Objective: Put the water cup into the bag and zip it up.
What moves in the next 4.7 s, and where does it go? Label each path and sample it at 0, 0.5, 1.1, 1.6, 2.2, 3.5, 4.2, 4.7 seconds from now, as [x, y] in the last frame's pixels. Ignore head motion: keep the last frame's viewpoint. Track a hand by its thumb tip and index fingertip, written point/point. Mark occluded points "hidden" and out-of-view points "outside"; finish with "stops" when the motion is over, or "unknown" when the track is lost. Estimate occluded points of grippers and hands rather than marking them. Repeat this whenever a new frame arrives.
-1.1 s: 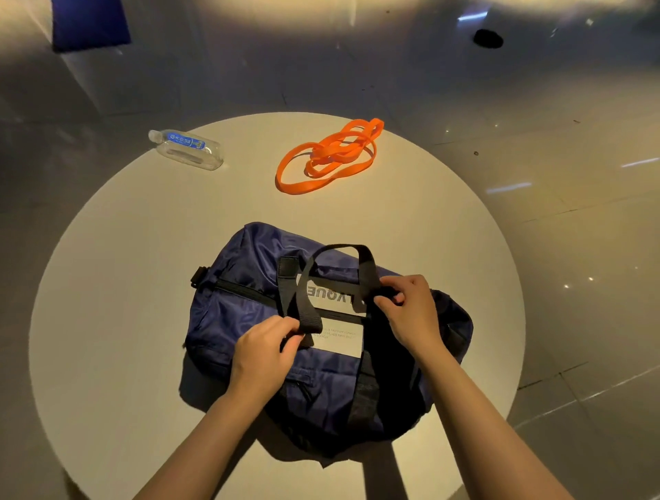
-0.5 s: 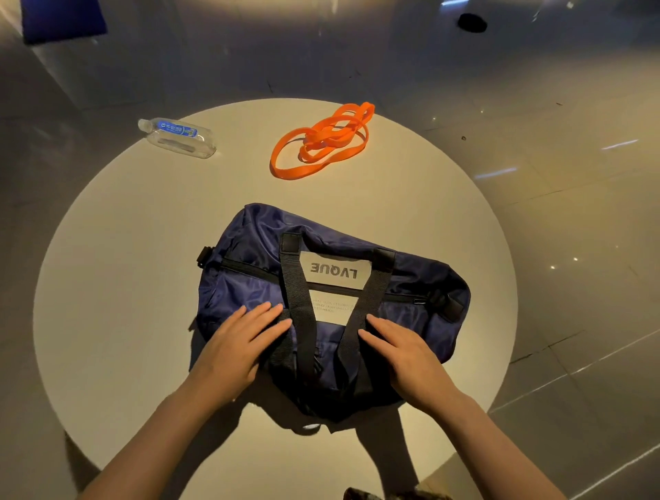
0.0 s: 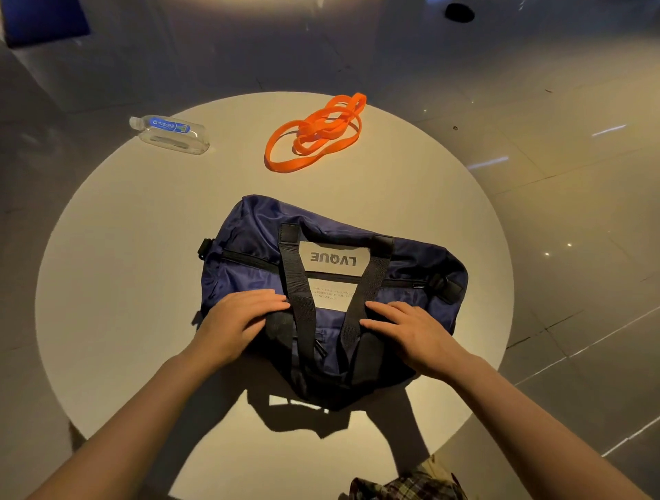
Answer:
navy duffel bag with black handles: [332, 292] [332, 287] [333, 283] [334, 284] [336, 284] [332, 288] [344, 283] [346, 282]
left hand: [267, 320]/[288, 301] [277, 247]/[285, 243] [345, 275]/[322, 222] [280, 354]/[295, 335] [353, 310]/[344, 291] [311, 277]/[302, 275] [263, 193]/[264, 197] [252, 217]/[252, 216]
right hand: [391, 344]/[360, 319] [386, 254]/[378, 259] [379, 290]/[386, 268] [384, 288]/[390, 289] [388, 281]/[392, 280] [421, 250]/[416, 245] [441, 239]/[438, 233] [443, 232]/[441, 223]

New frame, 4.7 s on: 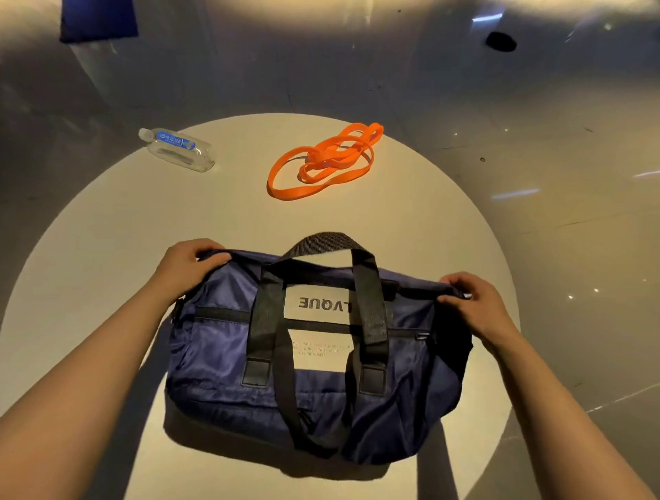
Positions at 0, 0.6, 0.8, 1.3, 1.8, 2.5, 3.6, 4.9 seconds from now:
navy duffel bag with black handles: [320, 345] [319, 345] [321, 347] [316, 349] [304, 375] [306, 370] [298, 361] [386, 217]
left hand: [229, 258]/[229, 257] [213, 412]/[207, 374] [205, 412]/[204, 378] [170, 397]/[167, 387] [149, 372]/[152, 352] [243, 244]/[261, 241] [220, 351]/[208, 336] [379, 269]/[342, 242]
right hand: [440, 301]/[437, 292] [397, 451]/[414, 397] [421, 448]/[418, 383] [431, 418]/[434, 404] [377, 494]/[384, 486] [418, 370]/[426, 375] [369, 411]/[371, 365] [424, 257]/[435, 257]

